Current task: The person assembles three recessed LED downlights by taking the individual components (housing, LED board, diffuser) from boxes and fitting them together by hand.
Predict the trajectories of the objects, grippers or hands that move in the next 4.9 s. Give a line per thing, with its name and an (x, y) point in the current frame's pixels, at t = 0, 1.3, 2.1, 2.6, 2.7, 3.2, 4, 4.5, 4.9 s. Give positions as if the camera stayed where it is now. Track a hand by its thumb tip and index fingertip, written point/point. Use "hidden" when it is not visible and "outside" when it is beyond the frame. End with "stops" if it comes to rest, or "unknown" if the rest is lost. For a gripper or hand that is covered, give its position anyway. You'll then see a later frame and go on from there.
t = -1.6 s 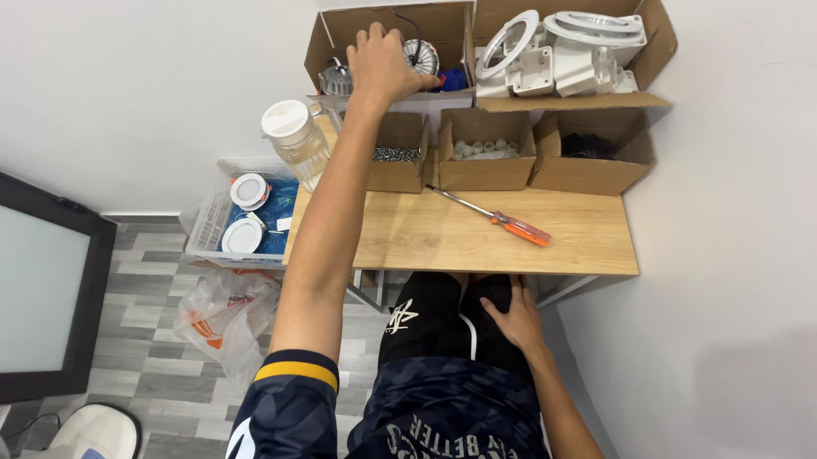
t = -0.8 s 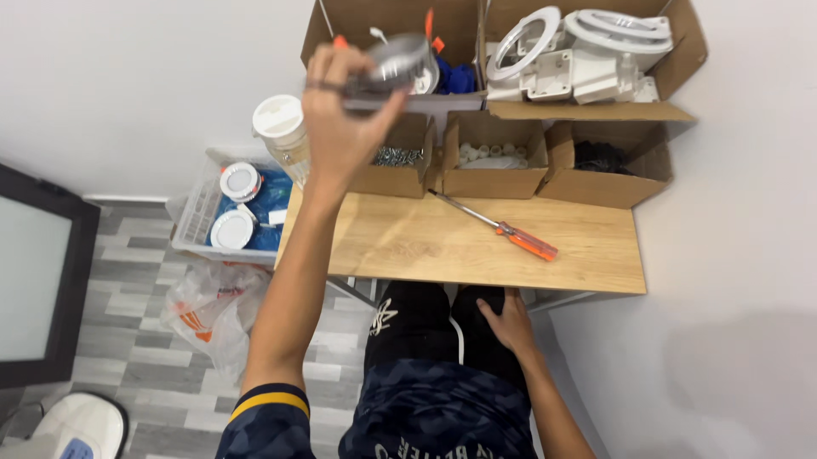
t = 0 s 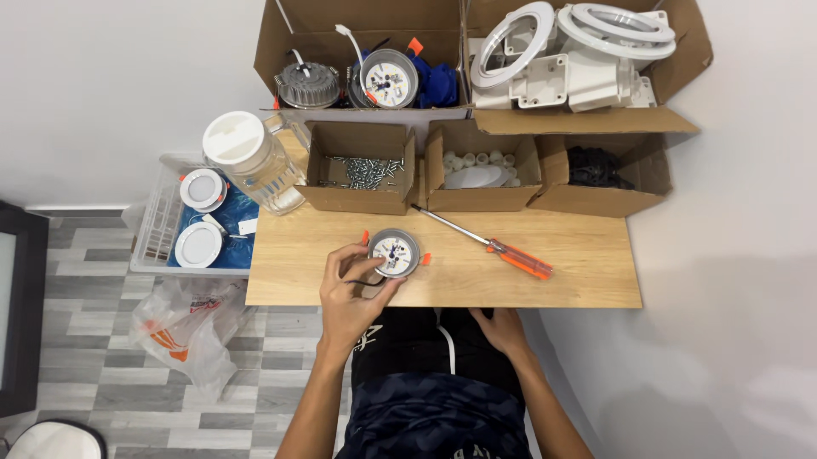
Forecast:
grey LED housing with orange clips and black wire: (393, 254) (385, 243) (343, 244) stops
white plastic trim ring: (623, 23) (627, 19) outside (479, 238) (457, 253) (439, 270) (442, 266) stops
left hand: (401, 277)/(381, 260) (389, 267)/(369, 259) (353, 274)/(312, 249) (471, 305)/(404, 234) (473, 302)/(414, 225) (457, 306)/(420, 232) (460, 300)/(420, 233) stops
right hand: (469, 302)/(493, 280) (629, 21)/(642, 3) outside/(675, 4) (538, 258)/(497, 256) (509, 264)/(475, 263) (467, 267)/(465, 240) (480, 220)/(486, 195) (496, 167)/(490, 159) (464, 186)/(467, 163)

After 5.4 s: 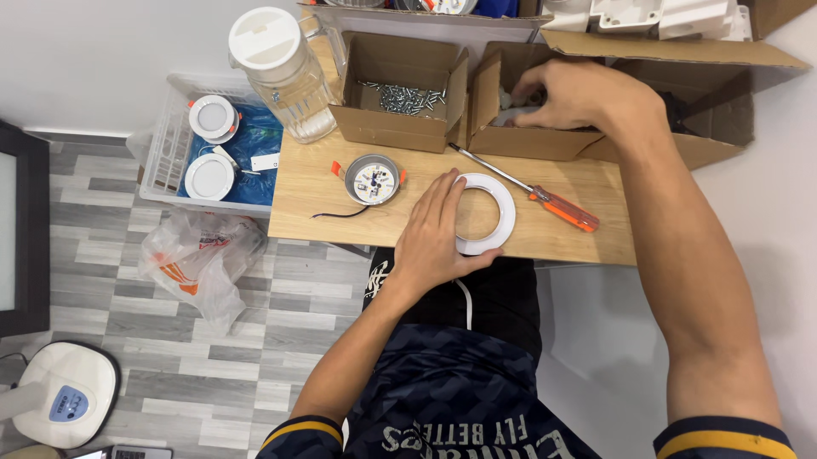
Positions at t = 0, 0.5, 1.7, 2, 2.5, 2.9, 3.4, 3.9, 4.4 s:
frosted white diffuser disc: (516, 116) (539, 84) (491, 212) (478, 207) (476, 211) (478, 212) (480, 211) (481, 209) (486, 205)
left hand: (498, 250)/(460, 180) (497, 253)/(460, 181) (496, 240)/(489, 205) (480, 238)/(476, 207) (477, 246)/(473, 216) (477, 249)/(475, 218) (485, 245)/(487, 224) (489, 239)/(485, 223) (445, 217)/(439, 199)
right hand: (513, 123)/(517, 106) (561, 79)/(551, 75) (504, 215)/(514, 194) (544, 214)/(528, 208) (526, 219)/(517, 213) (515, 219)/(510, 211) stops

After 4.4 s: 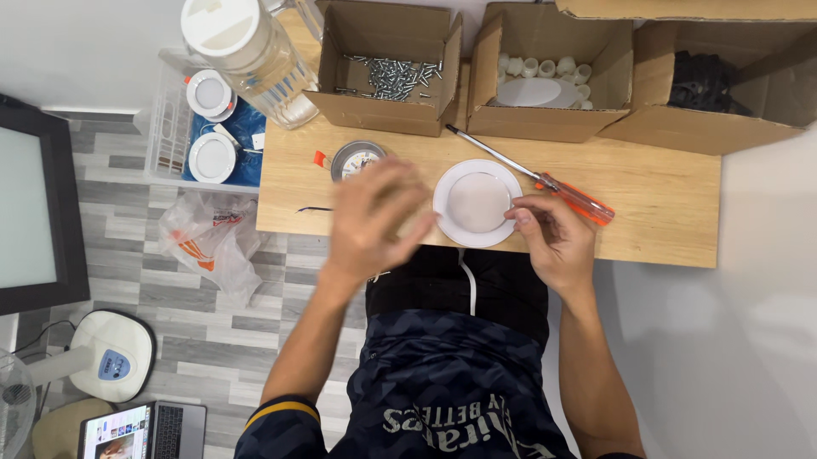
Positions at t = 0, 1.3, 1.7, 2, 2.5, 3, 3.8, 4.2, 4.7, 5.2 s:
grey LED housing with orange clips and black wire: (357, 161) (483, 230) (485, 209) (483, 208) (481, 203) (480, 200) (482, 202) (481, 203) (482, 203) (488, 202)
left hand: (438, 210)/(430, 191) (468, 251)/(476, 214) (466, 229)/(467, 185) (464, 211)/(464, 181) (464, 200)/(465, 174) (464, 199)/(464, 174) (465, 199)/(471, 174) (464, 201)/(472, 175) (461, 205)/(461, 162) (482, 232)/(499, 173)
right hand: (518, 211)/(513, 203) (487, 236)/(507, 215) (511, 197)/(527, 183) (502, 190)/(521, 187) (497, 186)/(508, 185) stops

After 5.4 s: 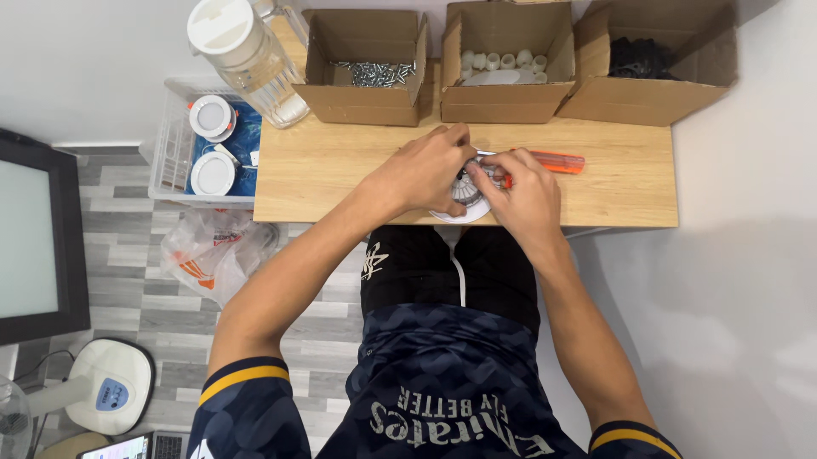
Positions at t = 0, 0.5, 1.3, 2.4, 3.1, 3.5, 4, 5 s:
grey LED housing with orange clips and black wire: (466, 186) (465, 185) (465, 185) (462, 239) (460, 250) (459, 254) (457, 266) (471, 264)
white plastic trim ring: (462, 191) (462, 191) (462, 192) (489, 241) (488, 252) (487, 256) (485, 268) (497, 266)
left hand: (459, 213)/(467, 163) (454, 219)/(467, 168) (456, 220)/(478, 167) (471, 279)/(474, 206) (468, 290)/(472, 216) (469, 297)/(464, 219) (464, 300)/(464, 237) (479, 294)/(473, 230)
right hand: (472, 170)/(481, 164) (485, 175)/(489, 166) (493, 190)/(490, 184) (454, 301)/(494, 186) (459, 309)/(489, 192) (461, 318)/(485, 195) (462, 327)/(480, 212) (489, 307)/(486, 211)

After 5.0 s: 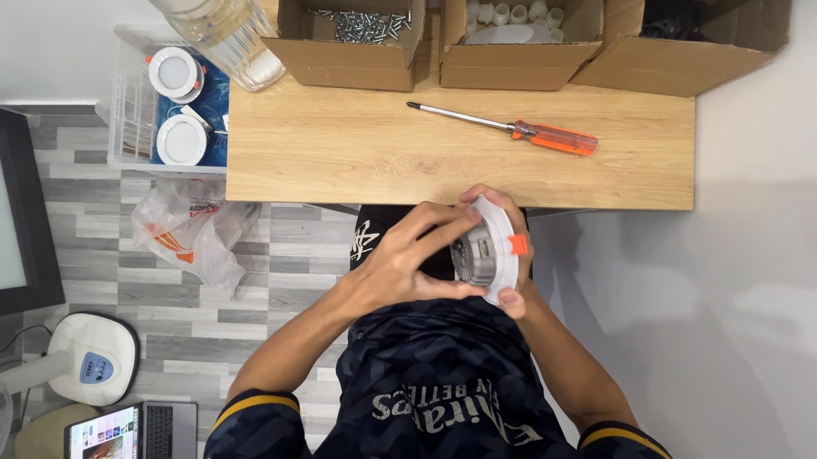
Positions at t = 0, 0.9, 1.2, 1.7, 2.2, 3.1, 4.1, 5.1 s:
grey LED housing with orange clips and black wire: (475, 252) (451, 258) (434, 245) (335, 209) (142, 164) (186, 146) (156, 134) (156, 134)
white plastic trim ring: (500, 251) (469, 262) (437, 243) (335, 207) (141, 163) (186, 146) (156, 134) (156, 134)
frosted white diffuser disc: hidden hidden (438, 243) (335, 207) (141, 163) (185, 145) (157, 134) (157, 134)
left hand: (484, 286)/(479, 216) (426, 311)/(452, 219) (392, 259)/(416, 205) (259, 213)/(301, 182) (88, 178)/(115, 162) (185, 147)/(178, 142) outside outside
right hand: (492, 298)/(492, 191) (437, 325)/(490, 228) (424, 315)/(445, 201) (440, 221)/(457, 162) (425, 192)/(436, 183) (429, 197)/(440, 187) (431, 192)/(440, 183) (438, 192)/(447, 181)

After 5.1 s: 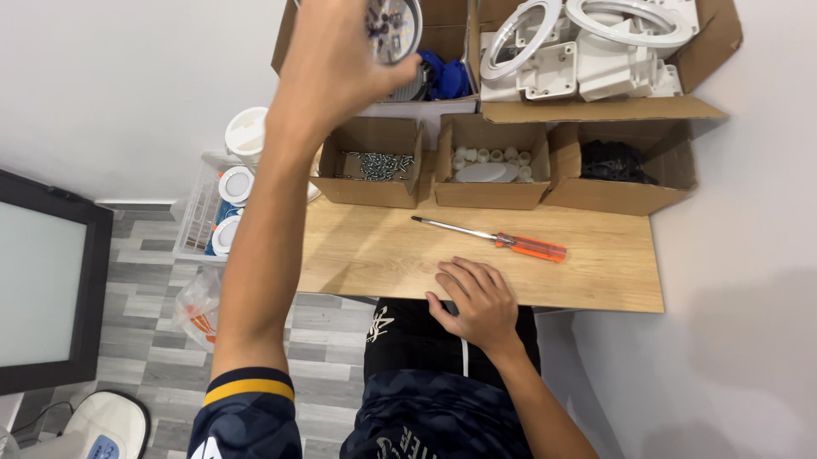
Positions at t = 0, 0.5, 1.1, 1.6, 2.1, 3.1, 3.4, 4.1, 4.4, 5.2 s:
grey LED housing with orange clips and black wire: (389, 28) (392, 242) (398, 258) (391, 256) stops
left hand: (413, 55)/(383, 6) (410, 269)/(399, 210) (421, 279)/(403, 228) outside outside outside/(598, 458) (604, 407)/(603, 382) (445, 192)/(441, 202) (445, 194)/(438, 206) (451, 195)/(443, 192)
right hand: (431, 286)/(439, 277) (431, 290)/(439, 275) (432, 290)/(437, 278) (429, 285)/(432, 278) (427, 288)/(431, 280) (428, 287)/(430, 277) (428, 287)/(425, 263) (488, 225)/(498, 207) (477, 189)/(482, 172) (486, 169)/(493, 162)

